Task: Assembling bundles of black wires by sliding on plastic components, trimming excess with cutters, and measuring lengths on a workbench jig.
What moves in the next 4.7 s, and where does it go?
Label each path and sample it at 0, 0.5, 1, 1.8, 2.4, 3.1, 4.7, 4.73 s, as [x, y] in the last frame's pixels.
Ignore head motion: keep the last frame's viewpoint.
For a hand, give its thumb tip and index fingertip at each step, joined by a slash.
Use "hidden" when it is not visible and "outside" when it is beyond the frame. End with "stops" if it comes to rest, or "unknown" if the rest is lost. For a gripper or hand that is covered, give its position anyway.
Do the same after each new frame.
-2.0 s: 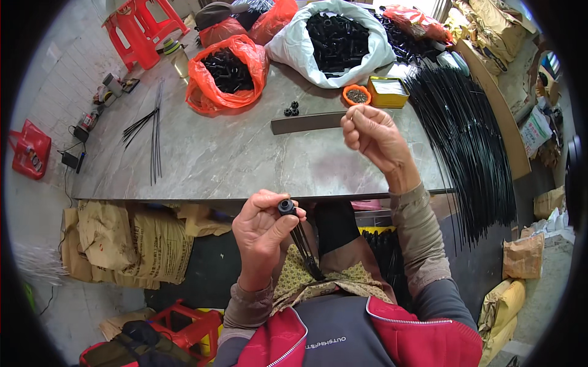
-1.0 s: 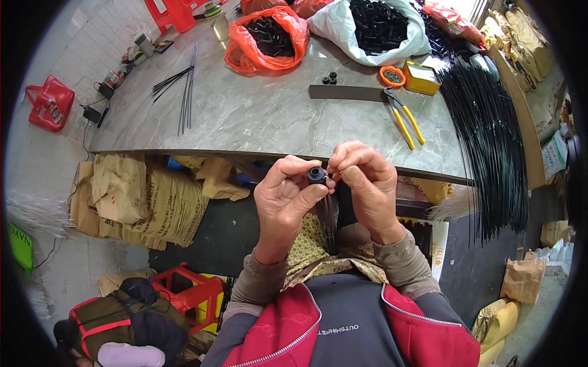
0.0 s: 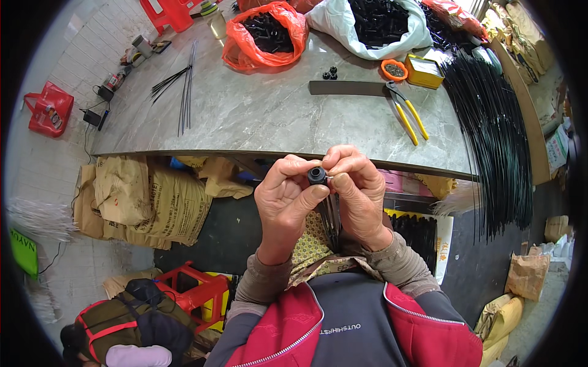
black rib bundle with plastic hub: [327, 208] [328, 206] [329, 206] [329, 206] [328, 203] [328, 201] [317, 189] [316, 189]
left hand: [327, 189]/[313, 165] [327, 191]/[313, 164] [329, 190]/[316, 162] [331, 190]/[318, 162] [331, 188]/[317, 161] [332, 187]/[316, 160] [314, 166]/[310, 147] [313, 165]/[309, 146]
right hand: [332, 180]/[332, 174] [327, 180]/[331, 174] [331, 178]/[331, 174] [335, 176]/[333, 173] [331, 176]/[333, 173] [333, 173]/[333, 172] [402, 119]/[416, 103] [401, 117]/[416, 102]

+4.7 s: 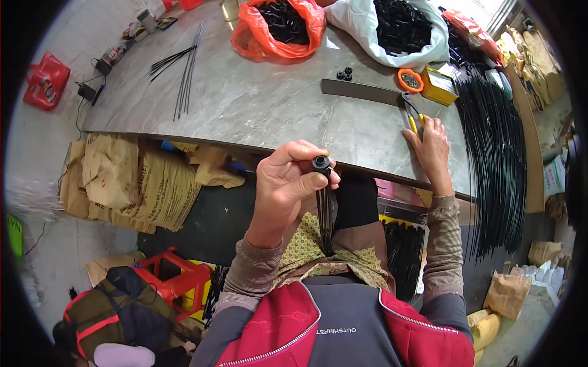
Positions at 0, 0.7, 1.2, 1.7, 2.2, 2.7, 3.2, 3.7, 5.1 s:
black rib bundle with plastic hub: [324, 204] [317, 209] [320, 211] [324, 213] [327, 215] [326, 215] [324, 216] [326, 220] [251, 170]
yellow-handled cutters: [413, 117] [382, 204] [370, 198] [381, 202] [386, 204] [390, 204] [396, 202] [393, 198] [412, 125]
left hand: [325, 178]/[321, 156] [319, 183]/[315, 158] [324, 183]/[320, 159] [331, 189]/[326, 163] [337, 193]/[331, 168] [340, 193]/[333, 167] [334, 190]/[329, 164] [338, 195]/[334, 170] [307, 212]/[304, 216]
right hand: [409, 129]/[425, 116] [384, 224]/[374, 209] [374, 220]/[366, 205] [386, 228]/[366, 195] [394, 226]/[380, 205] [392, 225]/[383, 206] [402, 232]/[384, 196] [402, 228]/[387, 202] [387, 175]/[389, 163]

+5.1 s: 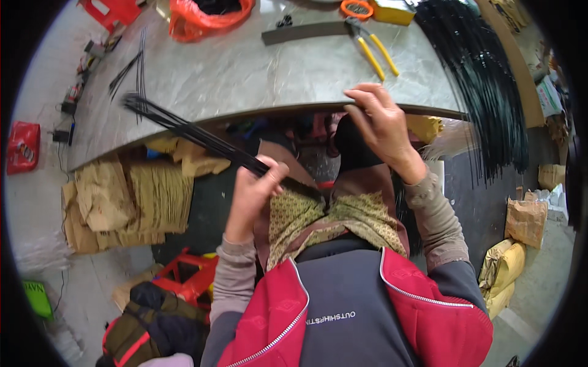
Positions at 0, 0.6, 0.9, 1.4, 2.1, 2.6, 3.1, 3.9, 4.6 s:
black rib bundle with plastic hub: [211, 142] [286, 175] [337, 170] [451, 150] [441, 113] [459, 127] [433, 136] [392, 147] [384, 162]
left hand: [281, 168]/[279, 173] [241, 179]/[248, 173] [272, 169]/[286, 165] [381, 176]/[382, 142] [446, 154]/[444, 136] [447, 148]/[441, 121] [396, 129]/[397, 126] [358, 132]/[360, 133] [310, 134]/[325, 138]
right hand: [353, 106]/[350, 92] [346, 174]/[336, 158] [365, 177]/[365, 145] [468, 152]/[463, 121] [493, 78]/[505, 60] [510, 63]/[499, 71] [497, 64]/[473, 60] [436, 23]/[415, 26] [425, 37]/[403, 48]

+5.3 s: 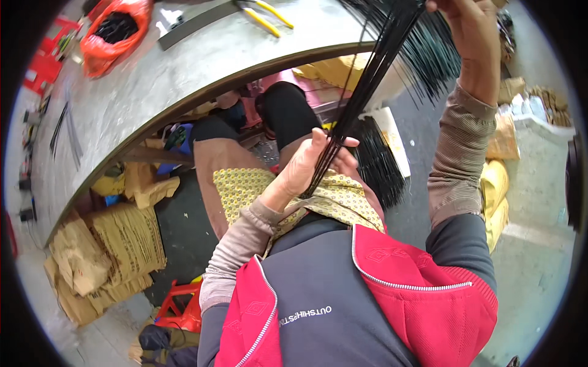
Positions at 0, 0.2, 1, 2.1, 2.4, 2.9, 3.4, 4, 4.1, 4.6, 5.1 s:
black rib bundle with plastic hub: [360, 96] [396, 88] [372, 162] hidden hidden hidden hidden hidden hidden hidden hidden
bunch of loose black ribs: hidden hidden hidden hidden hidden hidden [378, 13] outside outside outside outside
left hand: [313, 125]/[353, 146] [351, 132]/[346, 147] [238, 121]/[232, 110] [221, 128]/[206, 122] [223, 126]/[206, 121] [222, 127]/[207, 121] [223, 127]/[208, 120] [223, 127]/[208, 120] [223, 127]/[209, 119] [222, 127]/[208, 119] [236, 103]/[227, 90]
right hand: outside [497, 35]/[503, 16] [376, 177]/[389, 174] [340, 66]/[343, 60] [368, 26]/[381, 14] [370, 26]/[377, 21] [368, 18]/[373, 18] outside outside outside outside

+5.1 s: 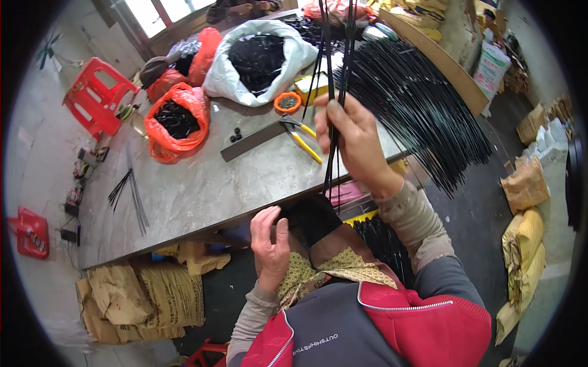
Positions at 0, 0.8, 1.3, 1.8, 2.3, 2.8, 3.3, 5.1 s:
bunch of loose black ribs: [336, 96] [257, 106] [247, 107] [241, 125] [239, 133] [254, 147] [266, 157] [239, 160]
left hand: [285, 221]/[279, 211] [274, 217]/[284, 208] [261, 220]/[268, 214] [238, 216]/[248, 215] [240, 222]/[244, 218] [258, 222]/[259, 218] [210, 207]/[212, 207] [235, 220]/[240, 212]
right hand: [333, 103]/[317, 103] [268, 145]/[261, 145] [256, 146]/[261, 157] [241, 144]/[240, 149] [233, 157]/[232, 157] [240, 150]/[235, 151] [259, 132]/[259, 144] [223, 168]/[225, 169]

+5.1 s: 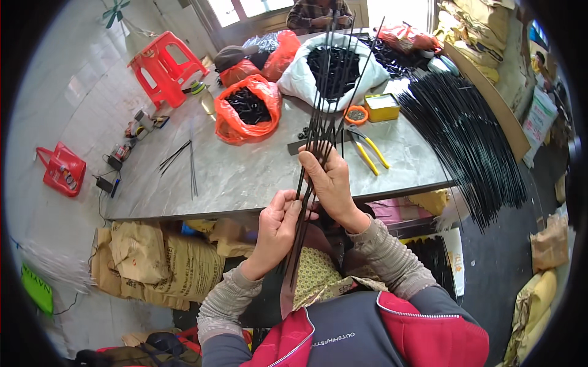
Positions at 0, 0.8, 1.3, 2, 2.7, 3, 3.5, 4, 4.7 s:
bunch of loose black ribs: [318, 151] [302, 160] [305, 162] [346, 168] [335, 174] [331, 171] [327, 165] [328, 168] [313, 176]
left hand: [300, 203]/[305, 198] [307, 206]/[313, 199] [311, 206]/[317, 203] [341, 222]/[346, 219] [339, 221]/[343, 219] [319, 201]/[320, 207] [330, 146]/[339, 141] [334, 149]/[342, 145] [313, 154]/[318, 151]
right hand: [303, 155]/[303, 156] [295, 175]/[287, 176] [331, 123]/[282, 150] [341, 116]/[338, 106] [325, 195]/[326, 190] [326, 196]/[328, 192] [325, 197]/[326, 191] [324, 201]/[324, 195] [331, 162]/[327, 156]

